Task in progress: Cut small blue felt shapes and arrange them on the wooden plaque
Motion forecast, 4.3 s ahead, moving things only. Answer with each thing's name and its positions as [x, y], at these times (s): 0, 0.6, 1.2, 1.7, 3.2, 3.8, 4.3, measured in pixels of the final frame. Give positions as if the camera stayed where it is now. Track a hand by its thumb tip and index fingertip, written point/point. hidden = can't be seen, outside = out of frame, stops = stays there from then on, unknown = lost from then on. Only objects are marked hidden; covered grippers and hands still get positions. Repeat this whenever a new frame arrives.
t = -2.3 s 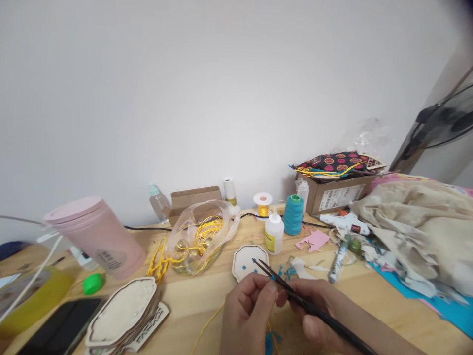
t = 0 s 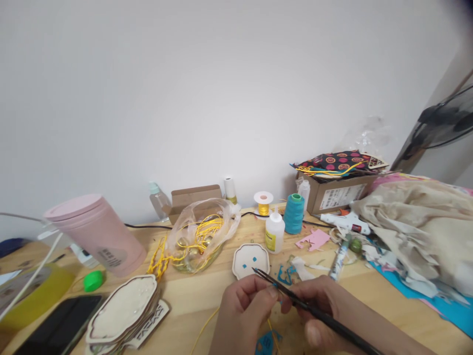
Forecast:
black scissors: [312, 310] [309, 307] [299, 303] [298, 302] [307, 308] [308, 306] [311, 294]
tiny blue felt shape: [276, 285] [276, 282] [276, 280] [275, 279] [274, 284] [274, 285] [260, 274]
left hand: [278, 292]/[283, 303] [278, 285]/[282, 301] [277, 283]/[281, 298] [276, 282]/[278, 299] [274, 284]/[279, 298] [275, 286]/[278, 301] [260, 275]/[262, 288]
right hand: [308, 335]/[285, 321] [309, 334]/[283, 320] [300, 330]/[274, 313] [298, 323]/[278, 318] [298, 324]/[287, 325] [298, 318]/[306, 327] [292, 301]/[291, 296]

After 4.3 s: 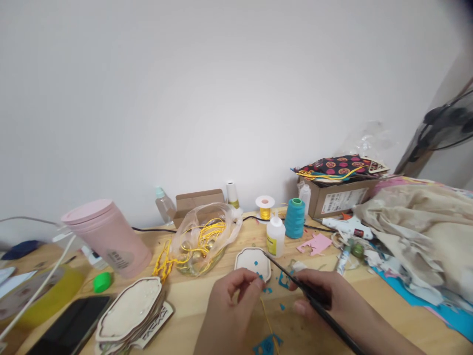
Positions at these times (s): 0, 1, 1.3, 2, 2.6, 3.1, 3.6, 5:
black scissors: [310, 298] [310, 302] [309, 305] [307, 304] [307, 305] [311, 302] [306, 307] [295, 309]
tiny blue felt shape: [261, 277] [246, 267] stops
blue felt scrap: [267, 345] [267, 345] [268, 354] [288, 313] [281, 301] [277, 297] [253, 277] [270, 287]
left hand: [260, 278]/[263, 291] [260, 326]/[259, 320] outside/[270, 354] [286, 315]/[292, 315] [279, 300]/[285, 302] [283, 296]/[282, 297] [255, 278]/[254, 277] [276, 290]/[277, 299]
right hand: [291, 305]/[291, 300] [293, 302]/[294, 303] [292, 304]/[292, 303] [294, 306]/[287, 306] [289, 298]/[281, 289] [284, 290]/[281, 275] [289, 327]/[277, 305] [293, 328]/[275, 318]

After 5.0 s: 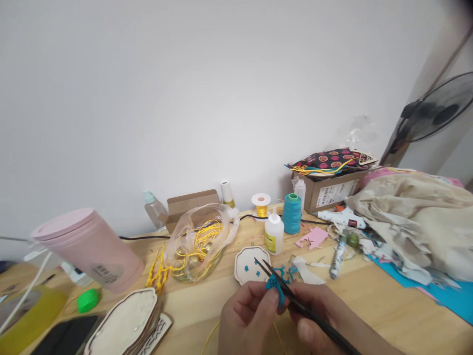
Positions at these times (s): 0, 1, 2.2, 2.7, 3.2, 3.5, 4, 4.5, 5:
blue felt scrap: [275, 288] [273, 293] [269, 285] [264, 285] [263, 286] [264, 289] [263, 289] [264, 289] [268, 289]
left hand: [280, 290]/[281, 298] [281, 294]/[280, 303] [278, 286]/[281, 306] [274, 286]/[275, 307] [274, 286]/[275, 310] [273, 287]/[270, 310] [274, 288]/[273, 305] [275, 287]/[275, 311] [279, 289]/[284, 314]
right hand: [303, 329]/[281, 319] [303, 340]/[288, 328] [302, 348]/[290, 325] [304, 342]/[291, 332] [300, 336]/[290, 336] [300, 343]/[291, 334] [301, 341]/[298, 341] [299, 332]/[298, 338] [298, 328]/[297, 337]

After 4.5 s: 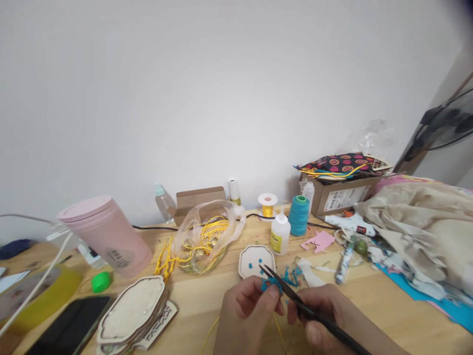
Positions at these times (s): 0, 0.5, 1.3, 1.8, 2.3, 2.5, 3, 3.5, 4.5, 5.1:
blue felt scrap: [270, 285] [274, 286] [271, 286] [267, 280] [266, 281] [268, 285] [266, 285] [267, 281] [266, 274] [267, 275]
left hand: [281, 284]/[280, 308] [285, 287]/[289, 311] [282, 288]/[283, 302] [279, 284]/[278, 287] [277, 284]/[276, 302] [279, 288]/[277, 300] [279, 292]/[277, 303] [278, 291]/[274, 284] [275, 279]/[273, 294] [278, 281]/[277, 296]
right hand: [305, 329]/[301, 336] [303, 325]/[301, 335] [302, 324]/[304, 336] [297, 321]/[296, 330] [299, 333]/[290, 323] [301, 334]/[299, 333] [302, 331]/[310, 345] [302, 326]/[305, 337] [301, 335]/[293, 325] [300, 331]/[293, 335]

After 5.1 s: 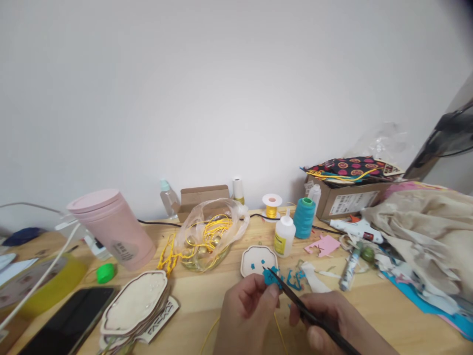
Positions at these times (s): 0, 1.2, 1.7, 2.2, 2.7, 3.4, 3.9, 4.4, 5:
left hand: [283, 284]/[282, 299] [283, 288]/[285, 297] [286, 292]/[289, 310] [286, 292]/[289, 303] [278, 287]/[278, 296] [278, 287]/[274, 294] [281, 290]/[278, 295] stops
right hand: [305, 337]/[296, 340] [311, 338]/[307, 343] [310, 328]/[304, 343] [307, 331]/[307, 344] [305, 329]/[308, 343] [307, 334]/[308, 344] [307, 336]/[310, 346] [309, 340]/[317, 345] [304, 335]/[310, 342]

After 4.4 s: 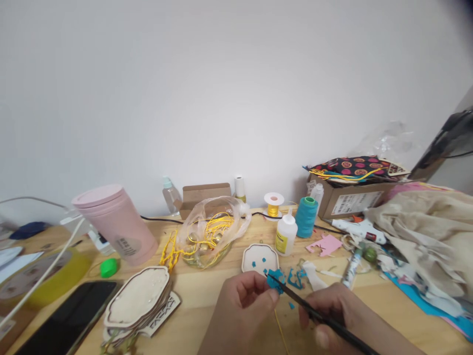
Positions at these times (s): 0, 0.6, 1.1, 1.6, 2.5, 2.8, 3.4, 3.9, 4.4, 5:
blue felt scrap: [276, 280] [273, 272] [275, 277] [278, 282] [281, 272] [282, 276] [285, 277] [287, 280] stops
left hand: [281, 290]/[276, 293] [282, 280]/[278, 295] [282, 285]/[279, 296] [278, 290]/[276, 296] [281, 277]/[279, 289] [283, 283]/[281, 296] [282, 283]/[283, 294] [285, 285]/[283, 302] [284, 287]/[282, 299] [280, 288]/[278, 297]
right hand: [310, 338]/[318, 343] [305, 332]/[311, 339] [312, 338]/[303, 329] [316, 347]/[323, 351] [311, 335]/[297, 332] [304, 330]/[293, 325] [300, 338]/[289, 330] [306, 338]/[296, 334] [318, 342]/[304, 338] [315, 347]/[304, 339]

